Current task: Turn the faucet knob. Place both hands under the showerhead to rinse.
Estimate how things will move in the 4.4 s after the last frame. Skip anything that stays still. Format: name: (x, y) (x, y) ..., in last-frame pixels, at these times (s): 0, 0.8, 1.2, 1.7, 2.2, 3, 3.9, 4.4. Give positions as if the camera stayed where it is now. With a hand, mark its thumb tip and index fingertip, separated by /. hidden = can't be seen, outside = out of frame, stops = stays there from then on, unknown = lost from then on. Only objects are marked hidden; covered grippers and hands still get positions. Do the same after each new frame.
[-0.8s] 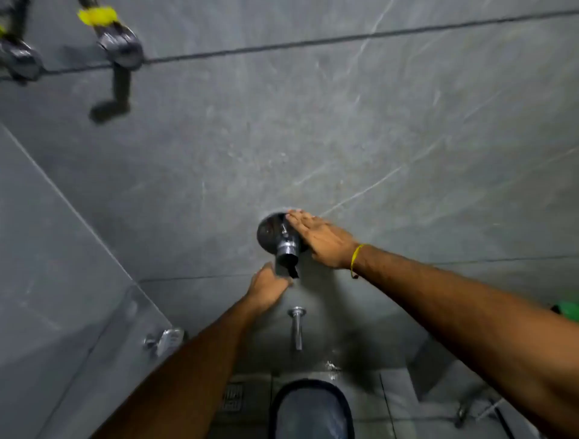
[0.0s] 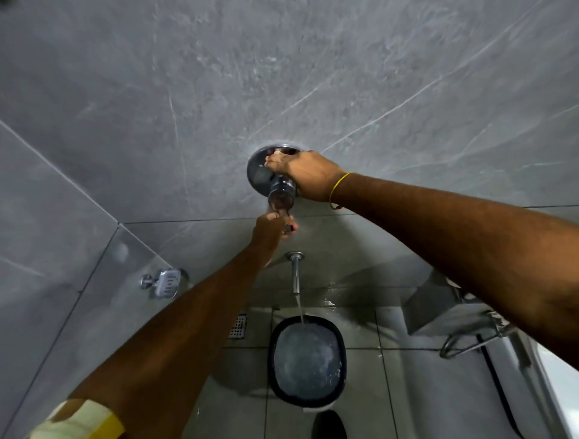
left hand: (290, 221)/(292, 220) (289, 220)/(291, 219) (290, 221)/(292, 222) (289, 220)/(292, 223) (262, 253)/(257, 236) unknown
right hand: (281, 182)/(266, 165) (282, 180)/(263, 161) (281, 182)/(265, 165) (288, 164)/(283, 163) (289, 167)/(289, 164) unknown

